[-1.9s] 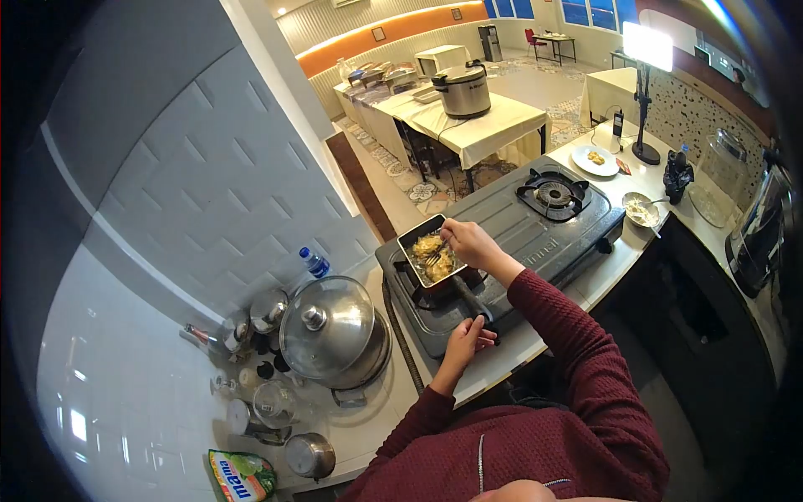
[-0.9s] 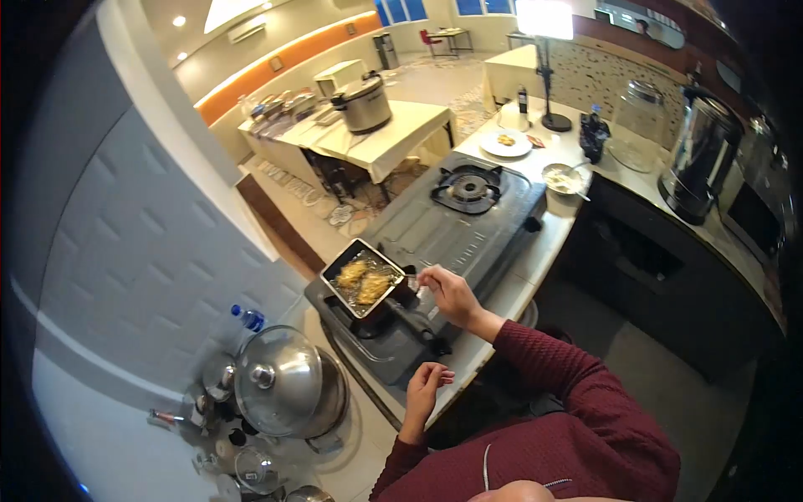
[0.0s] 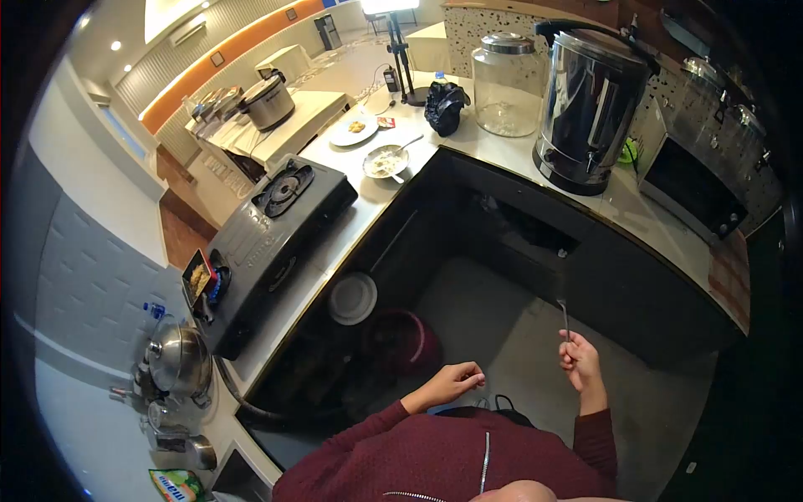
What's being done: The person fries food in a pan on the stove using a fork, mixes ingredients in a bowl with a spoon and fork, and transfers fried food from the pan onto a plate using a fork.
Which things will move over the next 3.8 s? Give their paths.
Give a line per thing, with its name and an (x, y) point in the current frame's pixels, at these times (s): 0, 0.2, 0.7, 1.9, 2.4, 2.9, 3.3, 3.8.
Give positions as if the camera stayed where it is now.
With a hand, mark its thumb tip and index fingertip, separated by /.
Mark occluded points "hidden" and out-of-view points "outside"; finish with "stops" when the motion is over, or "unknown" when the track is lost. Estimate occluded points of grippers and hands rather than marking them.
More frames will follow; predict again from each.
metal fork: (566, 321) (572, 301) (493, 174) (474, 114) (473, 116) (472, 116) (472, 113) (464, 116)
small red seasoning sachet: (386, 123) (386, 123) (386, 123) (393, 113) (407, 112) (424, 111) stops
left hand: (481, 374)/(481, 379) (480, 351)/(480, 358) (385, 177)/(387, 184) (387, 113)/(383, 117) (423, 117)/(421, 119) (427, 122)/(422, 121) (371, 126)/(366, 130) (339, 147)/(338, 149)
right hand: (568, 342)/(563, 332) (574, 328)/(569, 322) (504, 190)/(499, 189) (485, 123)/(482, 123) (485, 125)/(481, 126) (484, 125)/(481, 126) (483, 123)/(480, 124) (477, 124)/(474, 125)

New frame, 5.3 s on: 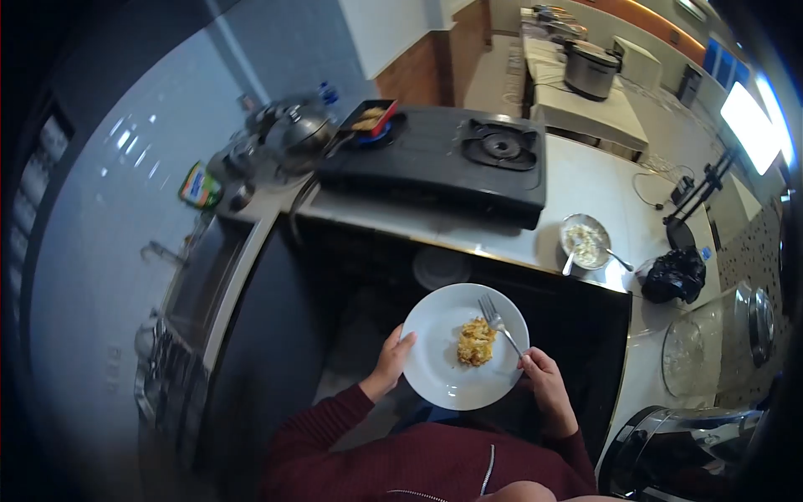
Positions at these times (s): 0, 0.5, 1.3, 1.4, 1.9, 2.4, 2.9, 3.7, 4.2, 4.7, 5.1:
metal fork: (502, 328) (275, 354) (252, 244) (275, 229) (353, 123) (348, 98) (350, 98) (364, 106) (357, 100) (364, 103) (366, 105)
white plate with a fritter: (464, 346) (281, 383) (202, 318) (203, 302) (236, 200) (257, 157) (257, 151) stops
left hand: (414, 333)/(420, 325) (264, 412)/(271, 397) (190, 348)/(199, 330) (191, 331)/(201, 312) (219, 228)/(235, 211) (239, 181)/(256, 169) (242, 178)/(259, 166) (240, 170)/(257, 157) stops
right hand: (523, 359)/(519, 370) (301, 366)/(306, 374) (258, 264)/(260, 271) (278, 247)/(284, 250) (356, 139)/(362, 135) (356, 92)/(359, 96) (351, 96)/(356, 102) (367, 101)/(370, 106) (362, 96)/(365, 101) (369, 100)/(371, 104) (371, 102)/(373, 103)

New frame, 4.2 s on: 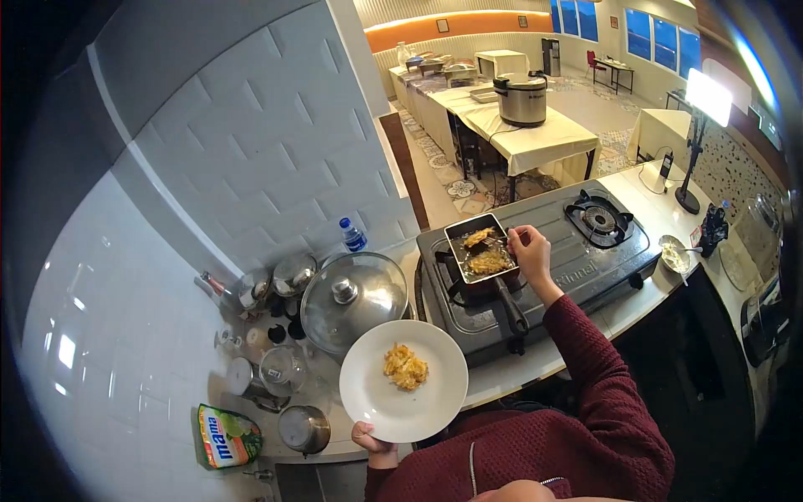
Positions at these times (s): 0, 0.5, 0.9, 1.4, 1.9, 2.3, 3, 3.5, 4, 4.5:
metal fork: (499, 238) (492, 238) (490, 238) (490, 239) (501, 246) (517, 244) (516, 238) (512, 252) (510, 261) (511, 265)
right hand: (513, 230)/(514, 236) (503, 231)/(502, 235) (502, 233)/(499, 233) (503, 234)/(499, 234) (517, 240)/(514, 240) (538, 238)/(537, 237) (536, 222)/(535, 223) (530, 238)/(526, 240) (531, 250)/(526, 251) (530, 258)/(527, 258)

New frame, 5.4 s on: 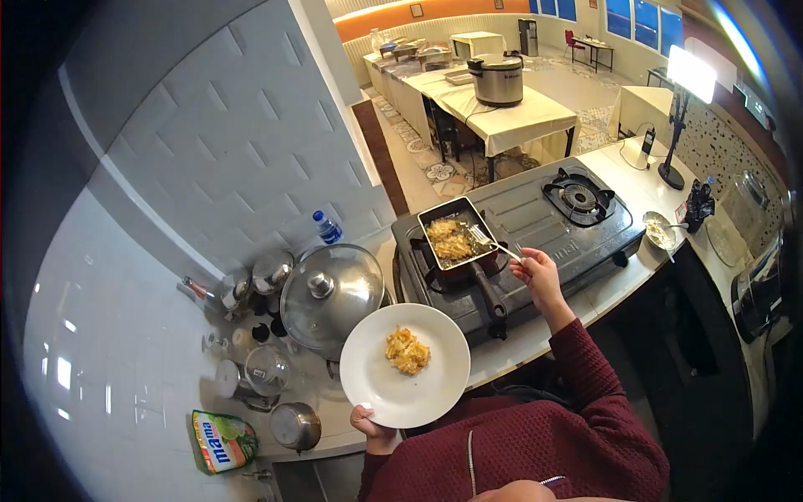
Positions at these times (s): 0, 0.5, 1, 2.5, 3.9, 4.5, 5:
metal fork: (494, 245) (477, 252) (475, 250) (476, 244) (485, 238) (485, 244) (490, 245)
white plate with a fritter: (405, 365) (402, 369) (399, 369) (393, 374) stops
left hand: (367, 410)/(371, 374) (365, 415)/(369, 377) (362, 415)/(365, 377) (359, 420)/(361, 383) stops
right hand: (524, 258)/(523, 251) (502, 255)/(501, 253) (509, 325)/(520, 330) (504, 244)/(505, 255) (510, 225)/(510, 236) (510, 236)/(507, 247) (515, 237)/(516, 248)

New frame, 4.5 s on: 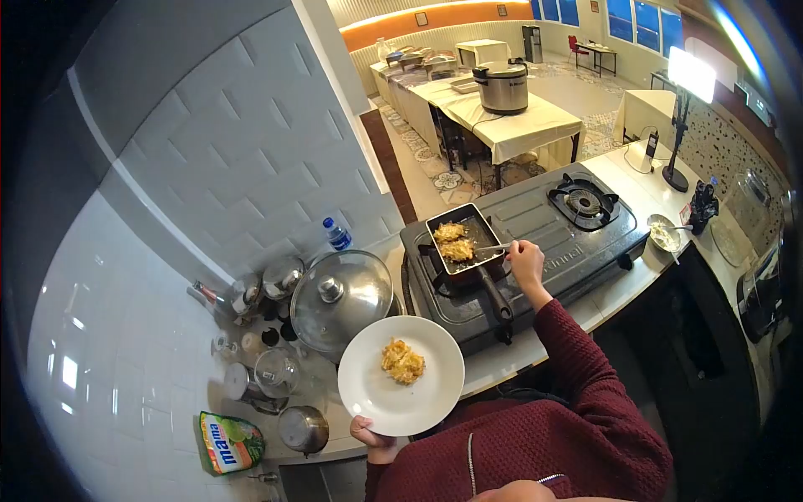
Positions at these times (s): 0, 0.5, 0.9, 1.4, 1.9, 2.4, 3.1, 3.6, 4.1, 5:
right hand: (515, 241)/(512, 252) (520, 241)/(521, 252) (514, 240)/(517, 251) (518, 250)/(516, 262) (522, 251)/(521, 263) (514, 256)/(518, 266) (512, 261)/(514, 268) (511, 264)/(513, 268) stops

